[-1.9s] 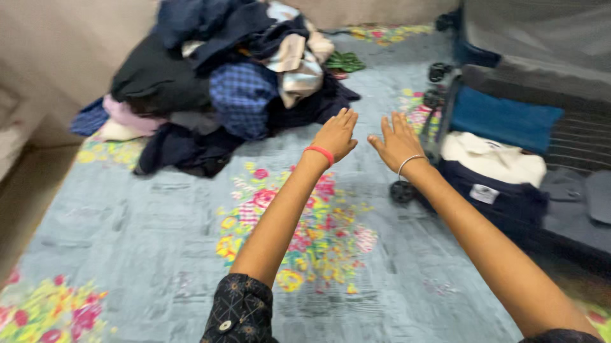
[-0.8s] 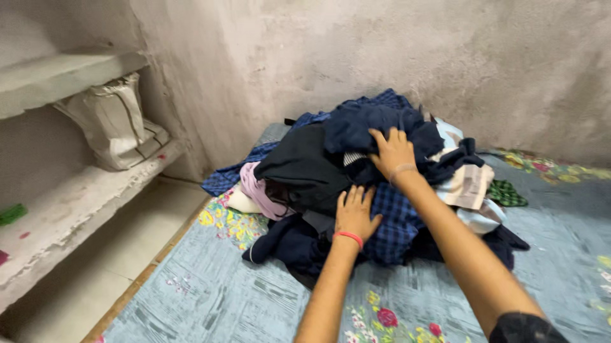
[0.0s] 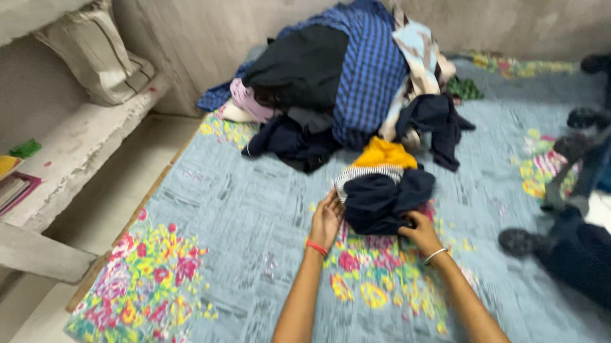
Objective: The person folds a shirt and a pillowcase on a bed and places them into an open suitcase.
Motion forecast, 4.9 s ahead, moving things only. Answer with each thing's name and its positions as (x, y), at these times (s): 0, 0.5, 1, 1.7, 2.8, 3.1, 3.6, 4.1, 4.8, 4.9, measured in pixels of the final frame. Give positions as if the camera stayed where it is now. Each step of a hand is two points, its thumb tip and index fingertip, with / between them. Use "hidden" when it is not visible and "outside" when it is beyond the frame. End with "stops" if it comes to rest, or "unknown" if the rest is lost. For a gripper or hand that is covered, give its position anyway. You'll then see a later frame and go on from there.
navy, yellow and striped long-sleeve shirt: (384, 189) (404, 206) (354, 214) (353, 216) (332, 221) (340, 231) (341, 233) (352, 234) (356, 244) (359, 248)
left hand: (334, 202)/(340, 190) (291, 207)/(290, 200) (274, 179)/(268, 177) (271, 163)/(269, 158) (215, 171)/(213, 172) (296, 210)/(297, 197) (282, 255)/(278, 238) (257, 238)/(253, 226) (306, 228)/(304, 216) (315, 238)/(308, 237)
right hand: (399, 229)/(403, 219) (518, 243)/(531, 236) (452, 227)/(455, 232) (452, 240)/(447, 235) (441, 270)/(444, 270) (418, 278)/(422, 262) (427, 272)/(426, 257) (473, 290)/(474, 266) (433, 268)/(432, 253) (429, 269)/(430, 256)

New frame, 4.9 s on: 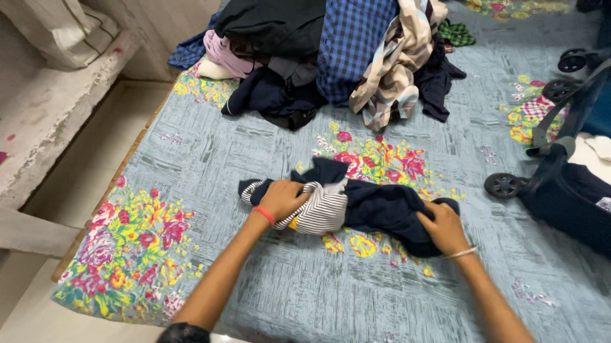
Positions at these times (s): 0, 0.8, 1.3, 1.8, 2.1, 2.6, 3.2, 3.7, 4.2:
navy, yellow and striped long-sleeve shirt: (351, 204) (352, 178) (354, 204) (347, 197) (334, 190) (342, 192) (323, 184) (337, 195) (334, 200)
left hand: (307, 194)/(300, 194) (260, 219)/(253, 206) (258, 161)/(245, 155) (247, 158)/(249, 162) (251, 160)/(248, 161) (238, 182)/(226, 178) (201, 185)/(189, 178) (312, 133)/(310, 122) (321, 137)/(325, 118)
right hand: (419, 216)/(420, 205) (473, 225)/(480, 221) (347, 164)/(351, 162) (279, 91)/(284, 88) (290, 77)/(278, 58) (276, 122)/(279, 120) (234, 136)/(222, 123) (436, 133)/(435, 128) (427, 179)/(427, 174)

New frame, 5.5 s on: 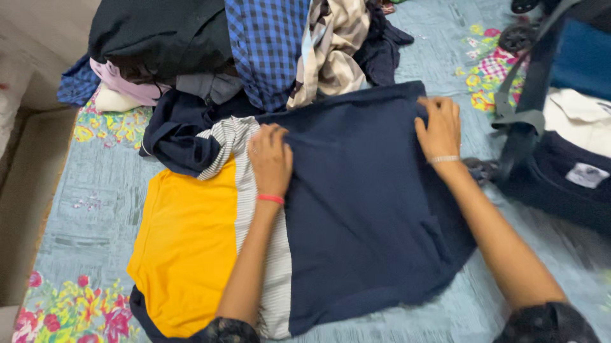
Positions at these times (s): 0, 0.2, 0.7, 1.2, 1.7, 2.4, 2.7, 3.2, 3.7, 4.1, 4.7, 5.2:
navy, yellow and striped long-sleeve shirt: (301, 219) (292, 220) (298, 219) (289, 235) (292, 224) (293, 210) (294, 216) (294, 216) (293, 225) (291, 215) (305, 236) (301, 233)
left hand: (287, 146)/(283, 131) (319, 178)/(315, 163) (306, 216)/(287, 191) (225, 208)/(218, 196) (164, 181)/(149, 168) (148, 179)/(136, 177) (208, 185)/(192, 174) (251, 208)/(234, 189) (273, 135)/(274, 128) (262, 131)/(263, 118) (274, 203)/(272, 191) (274, 147)/(269, 144)
right hand: (417, 121)/(422, 100) (432, 177)/(431, 167) (490, 251)/(489, 241) (361, 228)/(361, 218) (201, 197)/(191, 191) (192, 159)/(166, 138) (225, 195)/(216, 169) (402, 179)/(415, 149) (374, 117)/(373, 107) (410, 100)/(401, 90) (448, 159)/(435, 155) (427, 128)/(435, 119)

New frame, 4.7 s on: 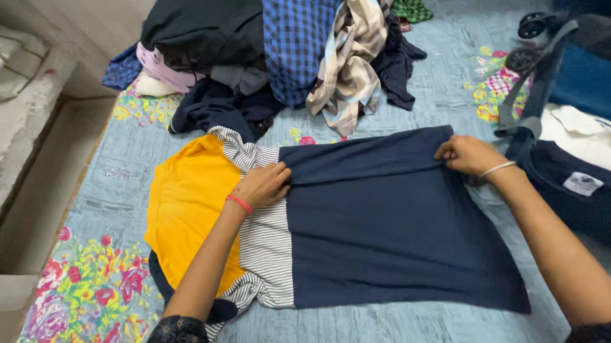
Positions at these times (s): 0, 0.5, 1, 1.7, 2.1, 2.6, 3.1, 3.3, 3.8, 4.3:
navy, yellow and striped long-sleeve shirt: (310, 224) (307, 223) (301, 218) (302, 213) (301, 209) (303, 209) (300, 210) (300, 213) (298, 209) (295, 216)
left hand: (286, 187)/(285, 176) (289, 138)/(286, 136) (286, 132)/(281, 128) (334, 164)/(324, 137) (428, 197)/(424, 167) (452, 217)/(457, 190) (458, 216)/(456, 183) (457, 219)/(459, 186) (452, 215)/(461, 188) (335, 179)/(339, 166)
right hand: (450, 161)/(438, 158) (433, 133)/(441, 126) (430, 121)/(442, 115) (424, 132)/(429, 123) (437, 155)/(450, 151) (447, 146)/(463, 138) (468, 202)/(481, 202) (489, 198)/(496, 197) (476, 206)/(494, 201) (376, 185)/(381, 174)

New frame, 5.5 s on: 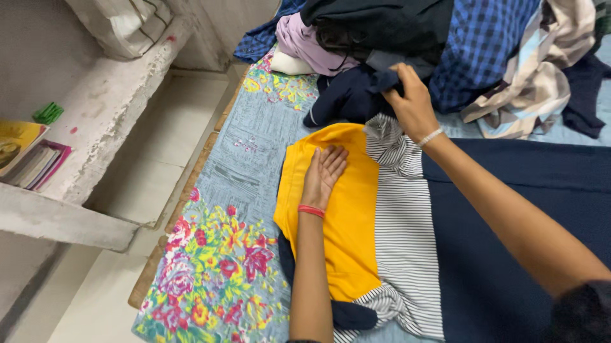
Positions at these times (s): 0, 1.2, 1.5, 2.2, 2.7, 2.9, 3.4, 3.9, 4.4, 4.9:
navy, yellow and striped long-sleeve shirt: (434, 233) (453, 239) (448, 239) (460, 252) (464, 258) (453, 247) (448, 244) (450, 239) (462, 243) (464, 245)
left hand: (315, 150)/(334, 146) (306, 135)/(299, 138) (294, 130)/(292, 139) (361, 192)/(357, 204) (354, 188)/(347, 183) (354, 167)/(347, 163) (437, 184)/(427, 170) (450, 206)/(433, 168) (449, 207)/(442, 175) (412, 189)/(417, 173)
right hand: (382, 88)/(387, 76) (420, 194)/(417, 177) (402, 207)/(397, 177) (446, 262)/(442, 251) (581, 248)/(567, 212) (565, 205)/(562, 204) (587, 218)/(583, 202) outside outside outside

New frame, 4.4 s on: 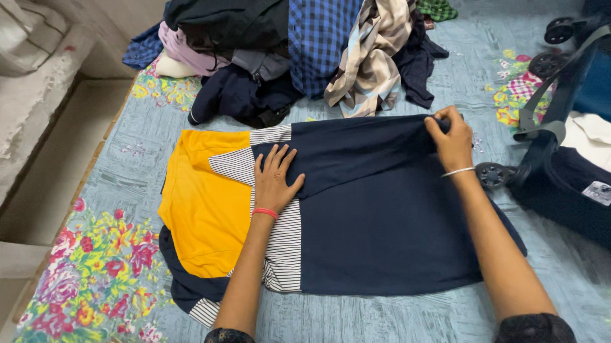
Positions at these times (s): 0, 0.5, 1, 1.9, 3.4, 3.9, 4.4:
navy, yellow and striped long-sleeve shirt: (320, 205) (315, 205) (314, 213) (314, 208) (307, 189) stops
left hand: (303, 176)/(294, 150) (264, 164)/(264, 150) (228, 181)/(236, 171) (252, 162)/(245, 146) (231, 141)/(217, 113) (297, 226)/(288, 196) (264, 246)/(265, 237)
right hand: (426, 120)/(437, 122) (414, 135)/(423, 117) (289, 202)/(283, 194) (293, 181)/(296, 152) (408, 111)/(410, 86) (446, 223)/(453, 193) (484, 244)/(474, 231)

